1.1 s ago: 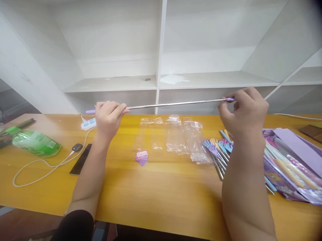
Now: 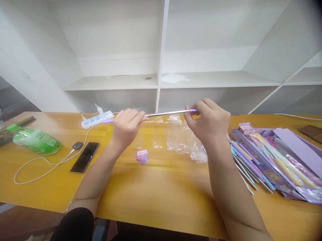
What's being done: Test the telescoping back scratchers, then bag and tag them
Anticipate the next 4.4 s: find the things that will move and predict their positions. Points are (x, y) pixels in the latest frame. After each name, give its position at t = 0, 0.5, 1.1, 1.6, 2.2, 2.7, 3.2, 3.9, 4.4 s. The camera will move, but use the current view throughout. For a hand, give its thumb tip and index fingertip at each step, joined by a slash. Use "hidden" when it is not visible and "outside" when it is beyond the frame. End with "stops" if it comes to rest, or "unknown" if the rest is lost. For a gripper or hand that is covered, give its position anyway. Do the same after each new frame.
purple telescoping back scratcher: (155, 114) (149, 128) (150, 126) (153, 114) (157, 108) (174, 105) (178, 104) (189, 107) (167, 111)
left hand: (147, 118)/(143, 118) (159, 127)/(158, 127) (160, 127)/(156, 128) (143, 115)/(141, 116) (132, 109)/(130, 110) (112, 105)/(111, 105) (100, 106)/(101, 105) (119, 110)/(118, 110) (132, 113)/(131, 115)
right hand: (190, 107)/(194, 115) (174, 121)/(175, 130) (172, 126)/(167, 131) (194, 110)/(180, 109) (218, 103)/(202, 104) (257, 95)/(241, 98) (278, 104)/(257, 98) (279, 98)/(273, 89) (227, 96)/(218, 93)

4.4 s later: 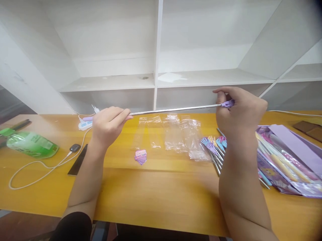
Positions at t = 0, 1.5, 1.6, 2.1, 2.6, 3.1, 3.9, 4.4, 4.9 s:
purple telescoping back scratcher: (164, 111) (158, 128) (158, 128) (157, 114) (162, 112) (165, 106) (177, 105) (163, 111) (174, 125)
clear plastic bag: (156, 133) (156, 133) (156, 133) (156, 133) (155, 132) (151, 112) (119, 93) (104, 118) (95, 110)
left hand: (129, 114)/(128, 115) (160, 132)/(157, 135) (160, 132)/(156, 134) (154, 123)/(156, 125) (154, 145)/(154, 148) (147, 125)/(147, 128) (158, 137)/(155, 134) (149, 135)/(143, 114) (133, 124)/(122, 98)
right hand: (222, 95)/(214, 92) (178, 117)/(172, 106) (178, 116)/(173, 104) (158, 123)/(152, 121) (163, 119)/(159, 119) (158, 120)/(159, 115) (162, 113)/(165, 119) (158, 117)/(158, 123) (176, 126)/(181, 141)

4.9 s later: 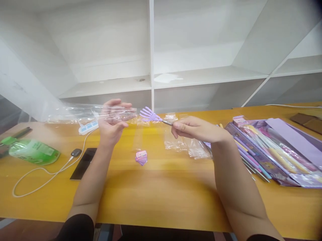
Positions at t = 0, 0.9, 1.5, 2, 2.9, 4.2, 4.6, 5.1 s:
purple telescoping back scratcher: (171, 125) (160, 128) (142, 116) (127, 115) (124, 115) (131, 114) stops
clear plastic bag: (93, 114) (109, 110) (112, 110) (120, 113) (119, 113) (125, 111) (123, 108) (122, 109)
left hand: (130, 126)/(119, 102) (151, 130)/(149, 117) (131, 110)/(130, 108) (146, 118)/(145, 116) (144, 116)/(145, 116) (153, 124)/(154, 124) (162, 134)/(157, 127) (158, 133)/(156, 128)
right hand: (173, 126)/(179, 140) (162, 130)/(157, 130) (171, 123)/(168, 127) (153, 126)/(159, 127) (158, 127)/(154, 122) (155, 130)/(158, 132) (151, 130)/(158, 130) (153, 124)/(153, 124)

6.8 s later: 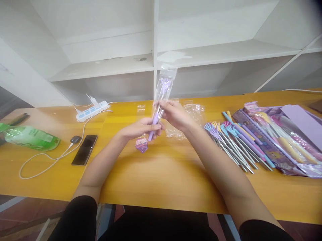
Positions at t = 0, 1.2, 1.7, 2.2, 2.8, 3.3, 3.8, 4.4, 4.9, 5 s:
purple telescoping back scratcher: (158, 110) (142, 107) (164, 124) (167, 130) (161, 125) (169, 127) (162, 132) (160, 134) (157, 137) (157, 138)
clear plastic bag: (160, 102) (144, 97) (167, 113) (173, 118) (162, 114) (170, 114) (162, 126) (160, 127) (157, 130) (156, 130)
pink paper tag: (141, 142) (143, 139) hidden hidden (164, 98) (175, 90) (168, 101) (164, 102) (159, 109) (159, 110)
left hand: (163, 127)/(163, 130) (149, 105)/(145, 116) (171, 125)/(165, 133) (173, 134)/(167, 140) (166, 125)/(163, 131) (173, 133)/(171, 135) (157, 116)/(162, 109) (157, 116)/(160, 109) (149, 109)/(160, 113) (148, 109)/(160, 113)
right hand: (157, 103)/(156, 108) (142, 142)/(143, 138) unknown

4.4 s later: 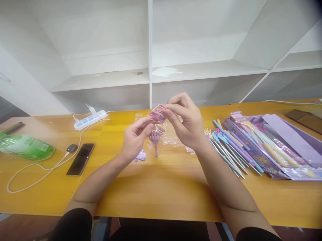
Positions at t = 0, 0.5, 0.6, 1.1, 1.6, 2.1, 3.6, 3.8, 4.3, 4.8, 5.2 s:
purple telescoping back scratcher: (156, 141) (152, 144) (152, 144) (153, 145) (149, 145) (147, 146) (151, 140) (152, 140) (155, 140) (154, 140) (152, 140)
clear plastic bag: (156, 135) (152, 138) (151, 138) (152, 139) (148, 140) (147, 143) (150, 135) (151, 135) (154, 135) (153, 134) (151, 135)
pink paper tag: (158, 113) (154, 119) (154, 120) (150, 126) (150, 125) (148, 130) (150, 121) stops
left hand: (153, 125)/(156, 119) (145, 119)/(155, 122) (145, 119)/(155, 123) (143, 119)/(150, 123) (141, 117)/(150, 120) (140, 116)/(149, 118) (159, 125)/(157, 122) (159, 126)/(157, 124) (161, 128)/(158, 128) (154, 125)/(158, 124) (150, 120)/(155, 126)
right hand: (165, 112)/(158, 111) (161, 118)/(157, 112) (160, 119)/(156, 114) (158, 124)/(147, 117) (152, 129)/(147, 118) (150, 135)/(149, 126) (160, 121)/(150, 123) (161, 123)/(151, 125) (164, 125)/(154, 126) (158, 125)/(156, 125) (148, 124)/(155, 118)

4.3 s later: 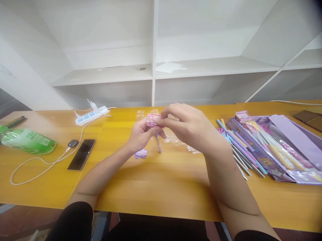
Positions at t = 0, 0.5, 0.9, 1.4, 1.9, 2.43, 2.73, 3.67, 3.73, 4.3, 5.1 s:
purple telescoping back scratcher: (157, 139) (156, 138) (153, 138) (157, 139) (154, 140) (174, 148) (282, 131) (280, 147) (280, 147) (278, 143) (278, 143)
clear plastic bag: (156, 133) (155, 132) (153, 133) (155, 133) (153, 134) (175, 142) (309, 114) (278, 142) (277, 143) (274, 139) (274, 139)
pink paper tag: (153, 120) (153, 118) (153, 118) (154, 118) (153, 119) (177, 129) outside (266, 119) (264, 119) (259, 118) (259, 118)
left hand: (163, 126)/(160, 126) (156, 123)/(160, 121) (152, 117)/(157, 123) (151, 116)/(157, 123) (149, 118)/(158, 119) (155, 131)/(168, 126) (176, 148)/(181, 150) (183, 157)/(184, 159) (183, 157)/(185, 159) (183, 161)/(185, 161) (183, 163)/(186, 163)
right hand: (166, 122)/(156, 124) (160, 123)/(158, 123) (150, 122)/(157, 115) (153, 120)/(149, 115) (165, 136)/(160, 129) (165, 153)/(169, 157) (255, 137)/(250, 142) unknown

